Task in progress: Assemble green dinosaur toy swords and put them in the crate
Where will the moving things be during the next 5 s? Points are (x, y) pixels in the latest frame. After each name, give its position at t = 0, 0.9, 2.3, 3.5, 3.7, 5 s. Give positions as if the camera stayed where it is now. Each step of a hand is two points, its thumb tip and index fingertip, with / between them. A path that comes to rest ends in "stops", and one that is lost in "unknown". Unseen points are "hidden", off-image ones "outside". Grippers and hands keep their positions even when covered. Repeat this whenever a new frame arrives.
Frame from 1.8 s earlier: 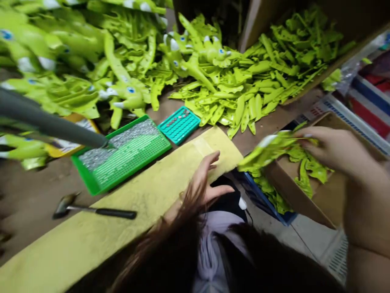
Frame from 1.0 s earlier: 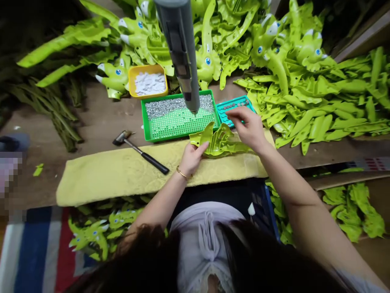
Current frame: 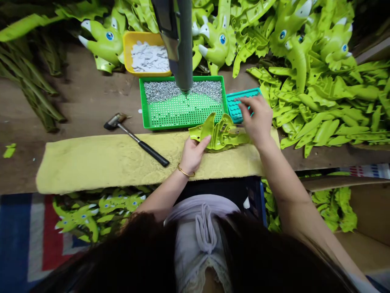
green dinosaur shell half, hollow side: (219, 134) (218, 140) (218, 161) (226, 155) (228, 148) (220, 152)
long olive cut-out blade: hidden hidden outside (162, 178) (156, 151) (155, 150)
left hand: (213, 137)/(211, 132) (211, 137)/(209, 131) (17, 74)/(16, 90) (203, 175)/(205, 159) (195, 158)/(199, 144) (199, 157)/(203, 143)
right hand: (235, 108)/(233, 106) (236, 141)/(233, 136) (225, 155)/(232, 151) (234, 166)/(227, 164) (221, 168)/(216, 162) (215, 150)/(210, 140)

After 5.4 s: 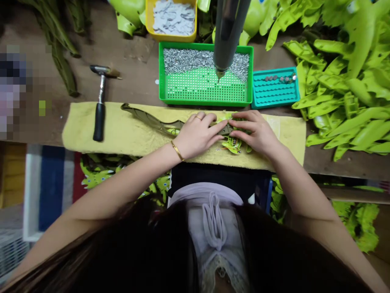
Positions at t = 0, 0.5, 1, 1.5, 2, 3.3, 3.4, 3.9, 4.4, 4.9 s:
green dinosaur shell half, hollow side: (233, 138) (229, 136) (230, 131) (229, 135) (242, 126) (233, 126) (234, 125) (235, 129) (239, 129) (238, 127)
long olive cut-out blade: (171, 128) (174, 128) (184, 130) (183, 129) (183, 129) (172, 133) stops
left hand: (223, 137)/(227, 121) (220, 136)/(226, 121) (169, 121)/(171, 127) (213, 155)/(210, 146) (226, 157)/(235, 154) (221, 147)/(222, 137) (221, 147)/(221, 138) (224, 152)/(224, 145) (229, 145)/(223, 147) (232, 142)/(224, 145)
right hand: (230, 134)/(227, 123) (228, 134)/(225, 125) (230, 135)/(232, 116) (227, 135)/(227, 117) (223, 145)/(215, 132) (229, 144)/(226, 144) (228, 144)/(226, 143) (246, 143)/(240, 139) (232, 152)/(231, 148) (233, 151)/(233, 149)

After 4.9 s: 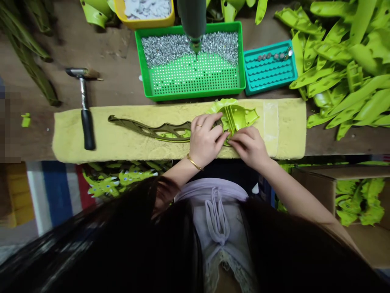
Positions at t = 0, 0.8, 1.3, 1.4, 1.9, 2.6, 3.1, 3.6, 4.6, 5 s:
green dinosaur shell half, hollow side: (234, 116) (227, 116) (223, 117) (225, 116) (224, 117) (223, 108) (223, 136) (216, 138) hidden hidden
long olive cut-out blade: (165, 132) (155, 127) (154, 123) (154, 123) (153, 123) (160, 126) (156, 125) (155, 125) (123, 119) (122, 122)
green dinosaur shell half with blue eye: hidden hidden outside outside outside (231, 138) (224, 115) (219, 119) (227, 119) (220, 110)
left hand: (229, 133)/(221, 138) (221, 129)/(216, 134) (217, 139)/(215, 131) (215, 138)/(215, 130) (213, 139)/(215, 131) (203, 137)/(210, 123) (171, 143)/(167, 142) (168, 144)/(166, 141) (201, 130)/(207, 118) (189, 125)/(192, 106)
right hand: (231, 142)/(231, 141) (225, 139)/(225, 141) outside outside outside (238, 148)/(239, 109) (239, 125)/(234, 93) (231, 130)/(225, 101) (257, 105)/(247, 114) (229, 121)/(226, 91)

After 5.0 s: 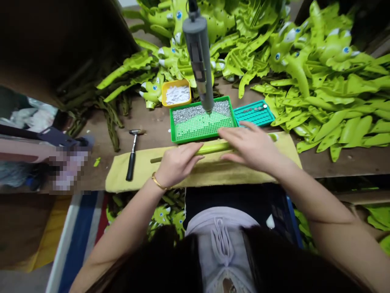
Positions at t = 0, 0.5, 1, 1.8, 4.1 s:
long olive cut-out blade: (160, 160) (170, 154) (184, 155) (177, 156) hidden
green dinosaur shell half with blue eye: (218, 146) (238, 151) (229, 155) (229, 155) hidden
left hand: (198, 158)/(200, 146) (187, 165)/(200, 159) (223, 158)/(227, 141) (223, 158)/(222, 145) unknown
right hand: (224, 153)/(220, 135) (245, 124)/(241, 111) (289, 67)/(284, 72) (280, 54)/(283, 54) outside

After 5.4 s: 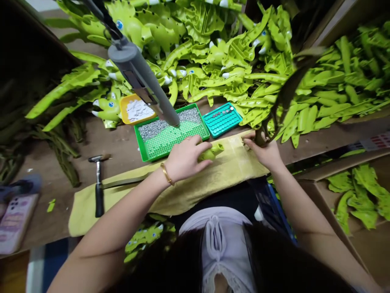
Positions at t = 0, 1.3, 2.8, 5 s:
long olive cut-out blade: (131, 181) (137, 165) (117, 181) (109, 166)
green dinosaur shell half with blue eye: (207, 152) (209, 151) (208, 150) (197, 143)
second olive cut-out blade: (282, 102) (264, 102) (265, 83) (246, 85)
left hand: (210, 159)/(209, 146) (218, 160)/(214, 136) (215, 156)/(215, 136) (207, 146)/(204, 137)
right hand: (244, 137)/(245, 134) (223, 142)/(216, 140) (214, 142)/(216, 148) unknown

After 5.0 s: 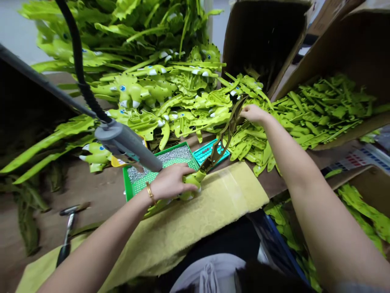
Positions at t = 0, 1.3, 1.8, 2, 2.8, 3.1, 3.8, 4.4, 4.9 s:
long olive cut-out blade: (91, 227) (152, 223) (159, 219) (161, 224) hidden hidden (158, 220) (152, 225) (152, 217)
green dinosaur shell half with blue eye: (190, 184) (193, 192) (196, 196) (199, 196) (207, 203) (201, 203) (199, 195) (201, 204) (199, 203)
second olive cut-out blade: (229, 130) (225, 119) (232, 133) (239, 134) (252, 136) (242, 133) (248, 142) (246, 147) (243, 142)
short olive handle piece: hidden (248, 133) (234, 178) (226, 179) (228, 181) (219, 178) (237, 170) (236, 173) (229, 170)
left hand: (200, 187)/(196, 176) (208, 186)/(203, 179) (214, 190)/(208, 178) (217, 191)/(210, 176) (225, 204)/(219, 175) (233, 179)/(219, 177) (234, 176)/(230, 168) (233, 181)/(231, 161) (229, 179)/(226, 159)

